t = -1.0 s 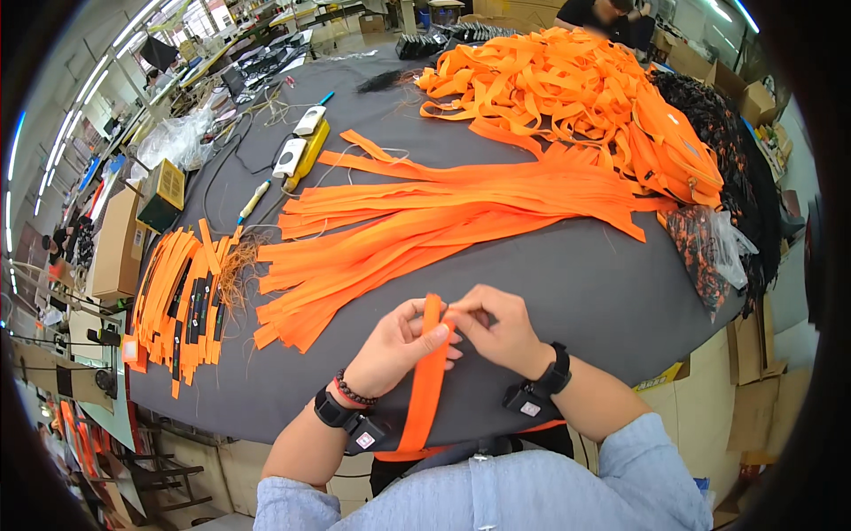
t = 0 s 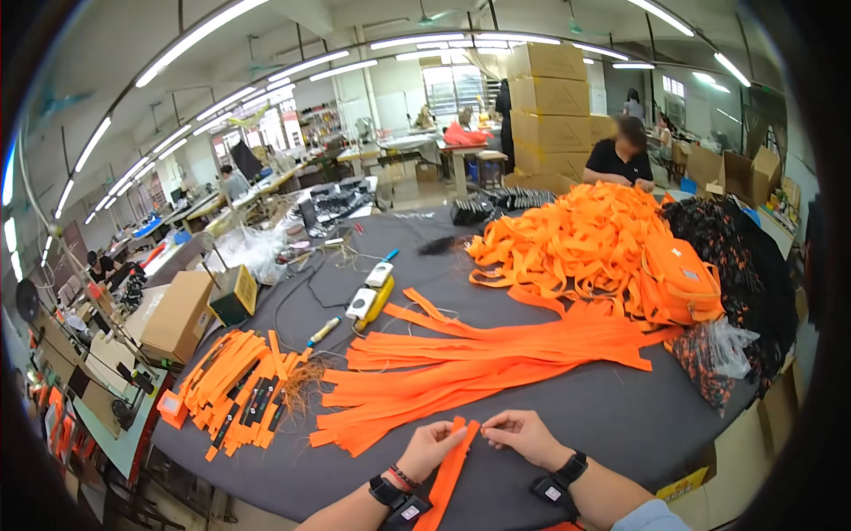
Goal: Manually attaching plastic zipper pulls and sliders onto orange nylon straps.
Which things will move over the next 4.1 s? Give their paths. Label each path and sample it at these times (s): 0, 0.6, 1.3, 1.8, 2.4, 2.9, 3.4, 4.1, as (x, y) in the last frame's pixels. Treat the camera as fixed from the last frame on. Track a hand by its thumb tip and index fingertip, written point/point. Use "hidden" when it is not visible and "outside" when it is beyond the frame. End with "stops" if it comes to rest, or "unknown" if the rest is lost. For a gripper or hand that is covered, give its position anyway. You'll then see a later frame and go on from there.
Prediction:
long orange zipper tape: (444, 483) (444, 492) (441, 492) (447, 493) (442, 494) (440, 496) (448, 492) (484, 487)
zipper slider with black pull tab: hidden hidden (480, 428) (481, 429) (477, 435) (477, 436) (469, 439) (458, 445)
left hand: (462, 429)/(466, 430) (469, 432)/(473, 432) (467, 434)/(470, 426) (472, 436)/(475, 431) (471, 440)/(469, 429) (473, 440)/(470, 428) (474, 443)/(470, 430) (449, 436)/(454, 422)
right hand: (488, 430)/(483, 425) (481, 436)/(480, 431) (489, 432)/(488, 426) (489, 431)/(487, 424) (485, 437)/(484, 431) (486, 438)/(482, 432) (486, 437)/(479, 434) (510, 413)/(504, 417)

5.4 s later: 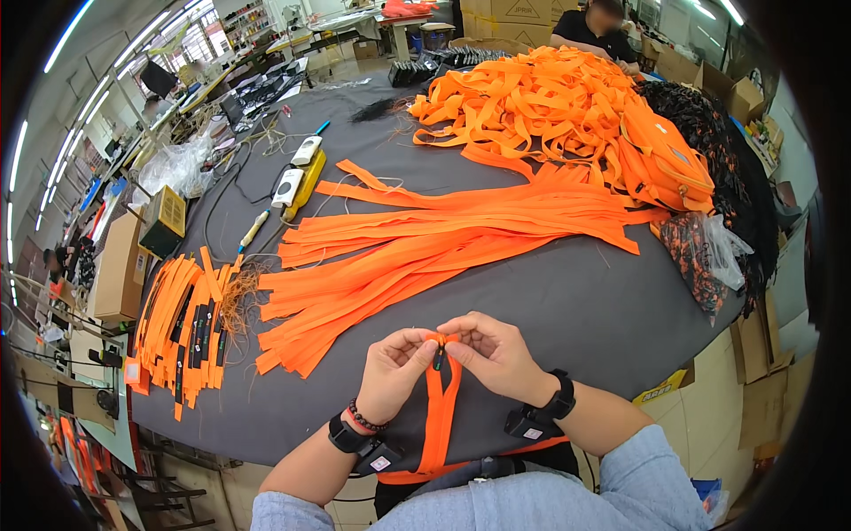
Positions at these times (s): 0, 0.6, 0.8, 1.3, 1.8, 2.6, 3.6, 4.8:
long orange zipper tape: (437, 425) (439, 424) (439, 425) (437, 425) (442, 427) (438, 429) (442, 428) (351, 385)
left hand: (431, 346)/(437, 337) (429, 345)/(441, 336) (430, 346)/(443, 338) (431, 347)/(441, 337) (434, 350)/(443, 342) (433, 349)/(440, 343) (445, 356)/(446, 351) (193, 382)/(184, 357)
right hand: (452, 349)/(442, 332) (452, 347)/(443, 331) (453, 349)/(444, 332) (454, 348)/(444, 332) (452, 347)/(445, 338) (452, 351)/(444, 337) (453, 341)/(453, 339) (470, 378)/(459, 388)

